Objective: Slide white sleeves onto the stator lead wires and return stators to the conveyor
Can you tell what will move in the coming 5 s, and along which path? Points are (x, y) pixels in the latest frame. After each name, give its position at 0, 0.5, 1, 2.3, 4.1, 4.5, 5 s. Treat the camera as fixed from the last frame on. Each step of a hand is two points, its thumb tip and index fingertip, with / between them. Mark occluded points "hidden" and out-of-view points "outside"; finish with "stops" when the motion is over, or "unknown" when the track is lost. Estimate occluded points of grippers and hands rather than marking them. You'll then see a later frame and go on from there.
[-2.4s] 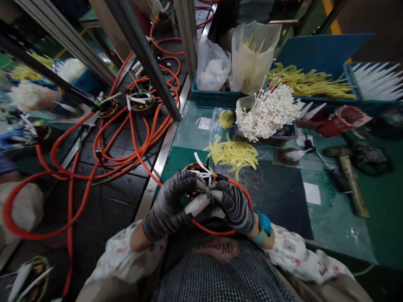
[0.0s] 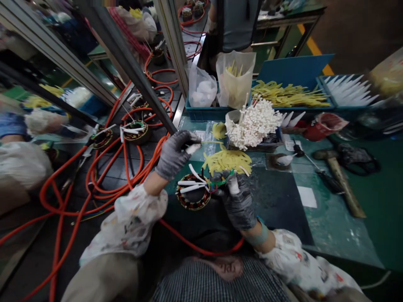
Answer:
stator with orange cable: (193, 192) (193, 192) (189, 193) (191, 204) (193, 205) (195, 202) (203, 198)
green curved circuit board: (222, 180) (224, 184) (191, 190) hidden hidden hidden hidden
yellow curved insulation strip: (205, 143) (229, 182) (192, 189) hidden hidden hidden hidden
left hand: (201, 146)/(200, 142) (205, 201)/(222, 194) (194, 191)/(198, 173) (185, 208)/(173, 194) (197, 225)/(182, 191) (205, 222)/(182, 188) (212, 213)/(195, 181)
right hand: (224, 176)/(214, 176) (225, 181)/(218, 182) (189, 197)/(182, 187) (189, 224)/(182, 223) (202, 218)/(200, 184) (204, 214)/(196, 193) (214, 210)/(205, 188)

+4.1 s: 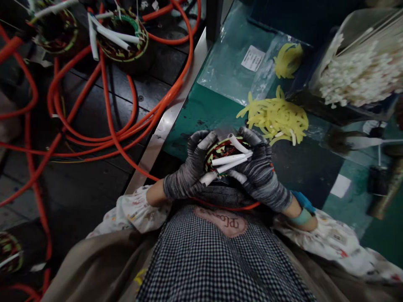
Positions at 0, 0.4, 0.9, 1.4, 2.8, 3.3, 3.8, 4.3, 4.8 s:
stator with orange cable: (227, 157) (228, 154) (244, 152) (242, 149) (224, 136) (223, 136) (218, 133) (218, 135) (220, 133)
white cable tie: hidden hidden hidden hidden (323, 164) (241, 173) (230, 154) (232, 153) (238, 139)
left hand: (218, 178)/(215, 135) (229, 177)/(216, 130) (244, 172)/(242, 126) (236, 163)/(236, 122) (225, 159)/(228, 152) (227, 157)/(224, 152) (229, 155)/(229, 154) (228, 156)/(229, 154) (229, 155)/(231, 151)
right hand: (227, 172)/(235, 133) (224, 167)/(227, 143) (237, 167)/(239, 140) (233, 160)/(240, 130) (390, 142)/(399, 125) (264, 189)/(242, 191) (218, 137)/(219, 137) (229, 142)/(227, 140) (230, 165)/(226, 165)

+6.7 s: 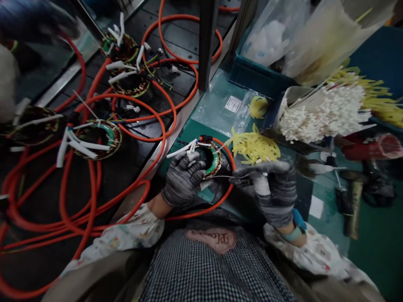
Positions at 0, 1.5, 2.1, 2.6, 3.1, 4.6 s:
stator with orange cable: (204, 159) (204, 157) (203, 155) (195, 159) (202, 154) (234, 162)
green curved circuit board: (214, 161) (213, 151) (211, 159) (210, 164) (212, 160) hidden
white cable tie: (222, 177) (211, 176) (217, 152) (205, 180) (201, 176) (234, 196)
small white glue bottle: (321, 169) (321, 169) (321, 169) (321, 169) (261, 181) (255, 174)
left hand: (208, 176)/(207, 174) (210, 177)/(208, 172) (205, 177)/(208, 173) (188, 162)/(185, 150) (201, 146)/(200, 134) (242, 150)/(239, 149)
right hand: (245, 170)/(249, 175) (209, 170)/(207, 167) (206, 164)/(200, 169) (325, 175)/(335, 178) (254, 183)/(254, 174) (241, 176)/(247, 176)

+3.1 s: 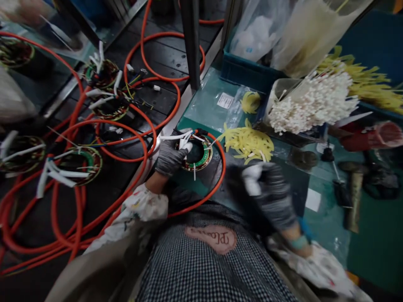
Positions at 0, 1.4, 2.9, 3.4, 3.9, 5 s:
stator with orange cable: (196, 152) (228, 158) hidden hidden outside hidden
stator with orange cable: (113, 105) (113, 105) (113, 105) (113, 105) (76, 150) (205, 166)
white cable tie: (195, 172) (226, 191) hidden hidden hidden hidden
small white glue bottle: (251, 174) (244, 168) hidden (315, 161) stops
left hand: (193, 144)/(193, 132) (233, 146)/(231, 145) unknown
right hand: (245, 177)/(246, 169) (232, 170)/(239, 171) (283, 158)/(314, 140) (244, 152)/(253, 132) (125, 161)/(139, 161) (249, 181)/(248, 174)

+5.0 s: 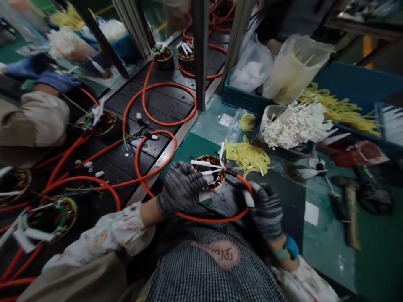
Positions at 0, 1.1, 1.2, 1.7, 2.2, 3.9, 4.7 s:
green curved circuit board: hidden (243, 199) (243, 202) (251, 196) (241, 180) (211, 175) hidden
left hand: (214, 188)/(214, 175) (235, 196)/(244, 188) (235, 193)/(241, 192) (229, 202)/(240, 192) (224, 149)/(217, 142) (206, 173)/(205, 158) (203, 188)/(195, 166)
right hand: (248, 190)/(248, 184) (245, 199)/(243, 199) (241, 207)/(245, 195) (241, 192)/(242, 191) (244, 178)/(233, 177) (207, 182)/(202, 171) (198, 199)/(193, 194)

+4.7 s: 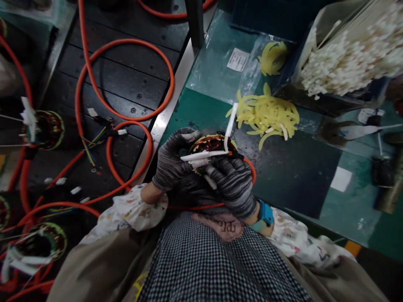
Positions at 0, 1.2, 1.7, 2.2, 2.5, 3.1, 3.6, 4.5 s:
stator with orange cable: (213, 153) (226, 155) (238, 151) (246, 148) (243, 144) (219, 137) stops
left hand: (208, 164)/(197, 137) (217, 176)/(214, 138) (235, 166)/(228, 127) (242, 166)/(240, 127) (241, 162)/(240, 125) (220, 154)/(226, 145) (221, 159)/(236, 148) (222, 157)/(225, 151)
right hand: (204, 173)/(198, 168) (222, 173)/(249, 129) (239, 159)/(253, 127) (238, 163)/(254, 126) (237, 156)/(245, 126) (224, 140)/(219, 137) (259, 138)/(257, 131) (326, 137)/(326, 139)

